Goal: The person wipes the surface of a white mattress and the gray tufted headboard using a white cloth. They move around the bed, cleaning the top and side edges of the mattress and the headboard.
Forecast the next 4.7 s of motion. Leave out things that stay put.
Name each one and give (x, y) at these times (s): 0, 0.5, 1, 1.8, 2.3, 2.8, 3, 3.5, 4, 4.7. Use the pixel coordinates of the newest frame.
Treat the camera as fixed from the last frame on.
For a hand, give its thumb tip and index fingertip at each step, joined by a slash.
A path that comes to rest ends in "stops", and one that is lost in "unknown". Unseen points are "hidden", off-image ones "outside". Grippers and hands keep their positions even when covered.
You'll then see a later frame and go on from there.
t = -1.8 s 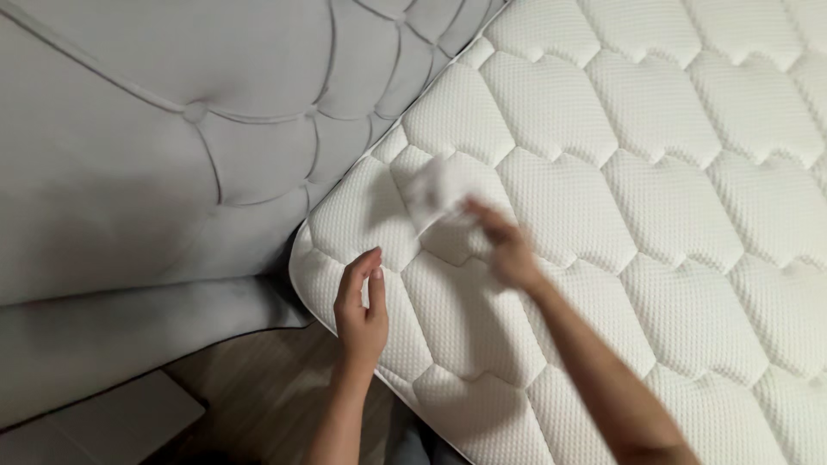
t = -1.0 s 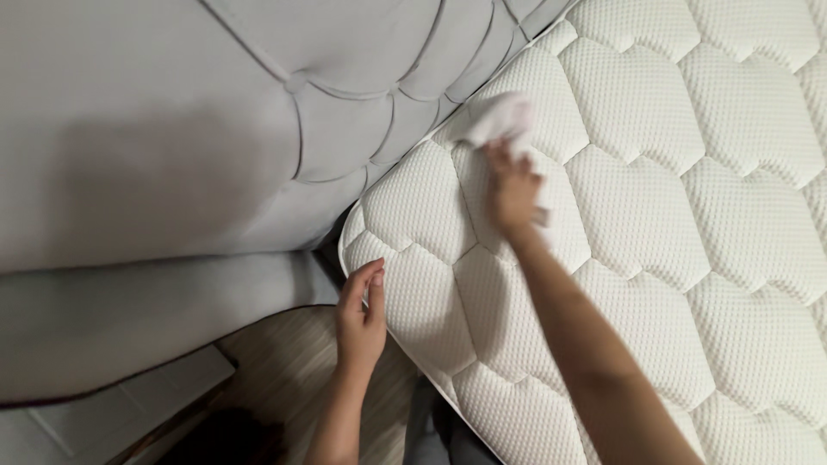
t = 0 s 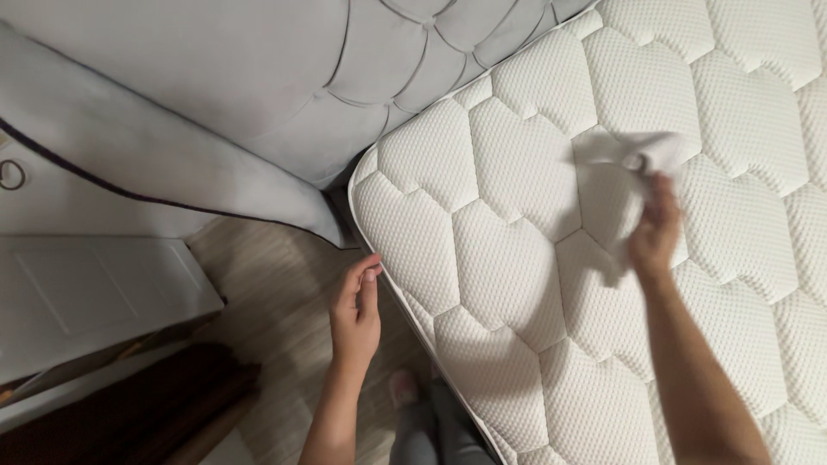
white cloth: (650, 155) (547, 158) (354, 263) (558, 261) (376, 351) (715, 341) (735, 354) (649, 318) outside outside
left hand: (372, 273)/(378, 259) (368, 282)/(376, 268) (350, 309)/(360, 291) (383, 352)/(393, 336) (429, 397)/(437, 378) (480, 448)/(487, 428) (492, 448)/(498, 429) (470, 452)/(475, 431) outside/(459, 459) outside
right hand: (650, 195)/(646, 171) (534, 210)/(538, 178) (404, 302)/(383, 276) (539, 319)/(546, 283) (434, 390)/(422, 366) (714, 414)/(725, 378) (709, 407)/(745, 382) (607, 372)/(616, 343) outside/(457, 445) outside

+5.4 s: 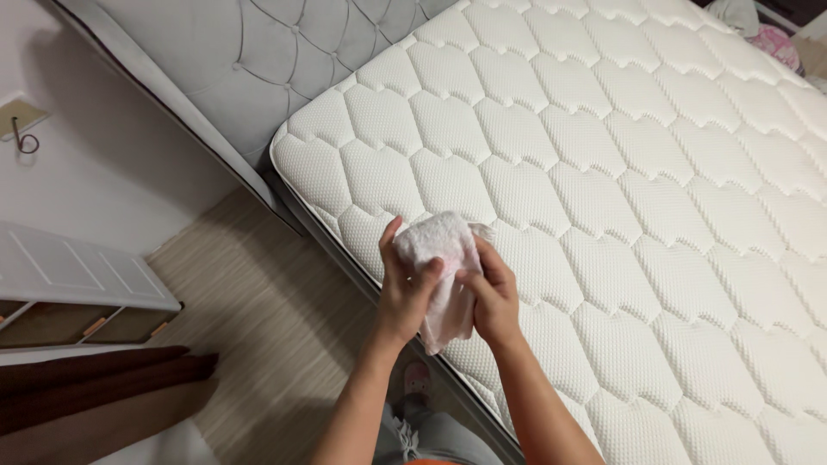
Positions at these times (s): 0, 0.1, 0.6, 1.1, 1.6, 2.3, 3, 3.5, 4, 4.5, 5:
white cloth: (442, 265) (437, 266) (397, 260) (318, 257) (322, 255) (389, 244) (313, 169) (207, 104) (85, 9) outside outside
left hand: (436, 262)/(397, 219) (426, 255)/(391, 217) (393, 249)/(362, 198) (307, 221)/(296, 196) (320, 241)/(303, 211) (313, 212)/(322, 180) (294, 177)/(283, 130) (124, 70)/(142, 56) outside outside outside
right hand: (462, 275)/(460, 237) (459, 281)/(457, 243) (425, 264)/(459, 208) (330, 266)/(360, 231) (335, 267)/(345, 247) (396, 261)/(396, 251) (328, 184)/(355, 154) (199, 111)/(226, 89) (84, 29)/outside outside outside

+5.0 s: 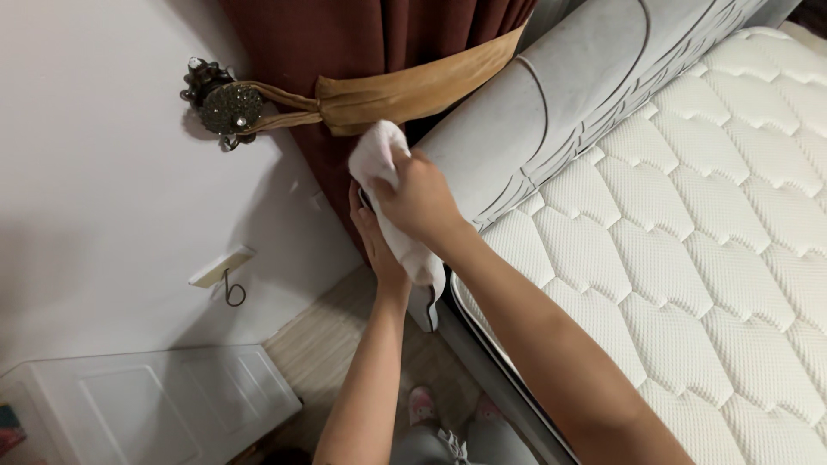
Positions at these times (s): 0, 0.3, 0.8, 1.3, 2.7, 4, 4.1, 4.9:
white cloth: (379, 165) (430, 225) (599, 104) (513, 116) (433, 226) (652, 62) (630, 80) outside
left hand: (356, 215)/(359, 184) (358, 208)/(356, 181) (361, 209)/(354, 179) (374, 205)/(355, 181) (369, 206)/(354, 179) (490, 151)/(452, 114) (491, 150)/(454, 113) (491, 103)/(462, 86)
right hand: (374, 182)/(391, 161) (422, 238)/(426, 224) (587, 125)/(610, 99) (505, 157)/(523, 106) (445, 251)/(446, 217) (629, 87)/(667, 47) (608, 113)/(634, 72) (660, 27)/outside

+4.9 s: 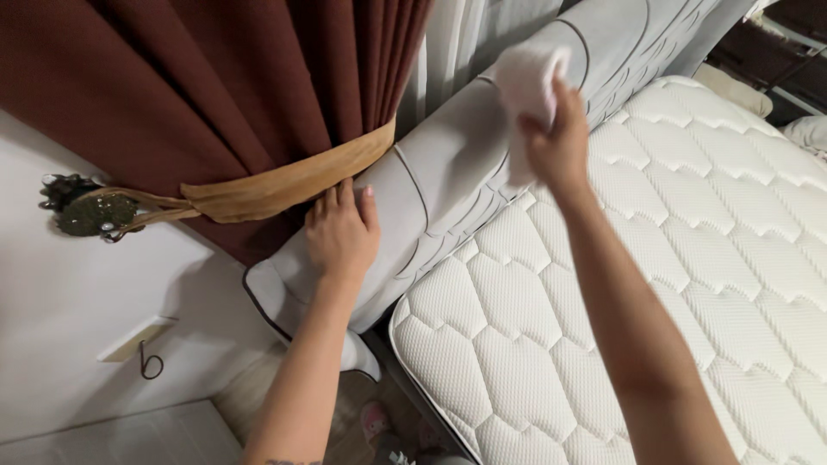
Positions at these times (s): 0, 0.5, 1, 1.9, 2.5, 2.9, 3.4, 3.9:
white cloth: (527, 88) (511, 54) (400, 152) (459, 76) (389, 172) (368, 292) (484, 174) (369, 305)
left hand: (368, 190)/(345, 172) (367, 190)/(345, 174) (362, 195)/(347, 181) (361, 198)/(344, 174) (347, 192)/(343, 184) (301, 239)/(317, 225) (257, 343)/(277, 323) (235, 390)/(254, 368)
right hand: (524, 116)/(548, 70) (500, 79)/(518, 46) (400, 183)/(394, 138) (452, 98)/(459, 69) (381, 199)/(392, 159) (373, 317)/(374, 295) (473, 197)/(495, 170) (370, 319)/(378, 277)

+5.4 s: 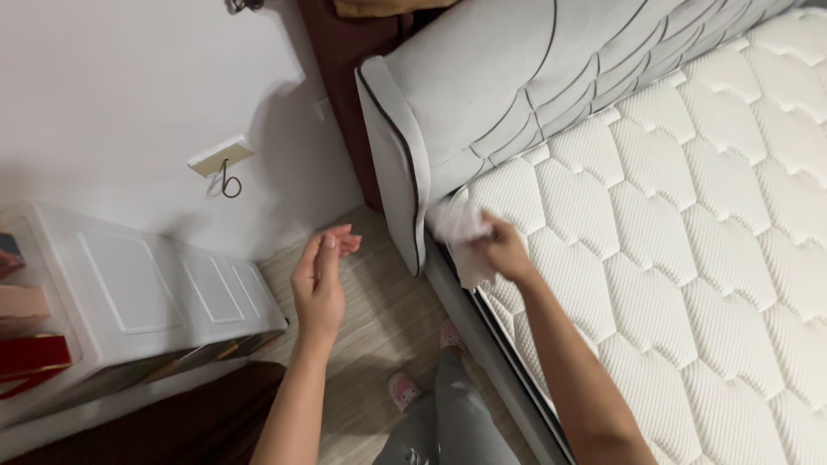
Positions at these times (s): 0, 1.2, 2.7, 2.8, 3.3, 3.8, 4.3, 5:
white cloth: (461, 230) (429, 237) (453, 208) (471, 197) (648, 2) (552, 98) (479, 178) (701, 15)
left hand: (329, 240)/(348, 233) (374, 250)/(384, 245) (440, 219)/(450, 218) (448, 213)/(457, 214) (469, 186)/(479, 188) (475, 178)/(484, 180) (472, 182)/(480, 183) (539, 144)/(545, 150)
right hand: (470, 240)/(467, 212) (428, 237)/(435, 227) (481, 222)/(465, 206) (497, 214)/(487, 198) (627, 18)/outside (553, 93)/(557, 79) (476, 178)/(480, 166) (691, 17)/(711, 0)

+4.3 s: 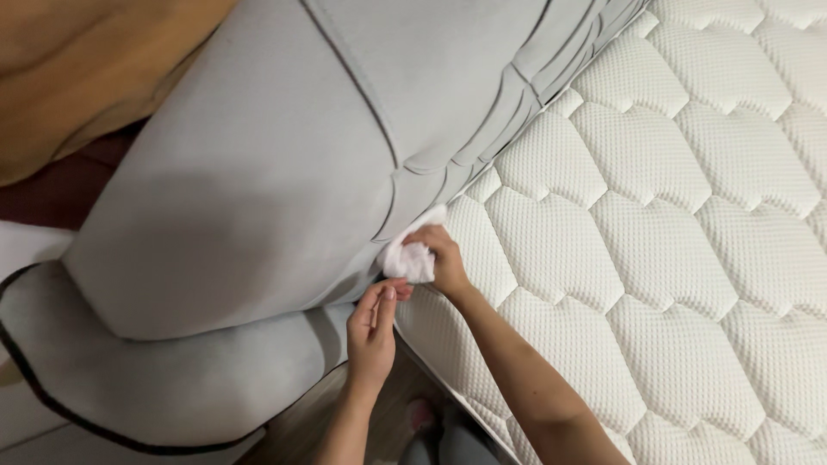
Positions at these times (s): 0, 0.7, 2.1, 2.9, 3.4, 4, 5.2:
white cloth: (410, 256) outside (519, 114) outside (557, 78) (457, 210) hidden
left hand: (389, 291)/(404, 283) (460, 236)/(477, 234) (520, 155)/(531, 154) (484, 197)/(495, 199) (461, 217)/(472, 216) (452, 234)/(464, 230) (525, 144)/(534, 149)
right hand: (406, 257)/(406, 241) outside (531, 116)/(521, 93) outside (539, 81)/(555, 61) (447, 213)/(450, 200) outside

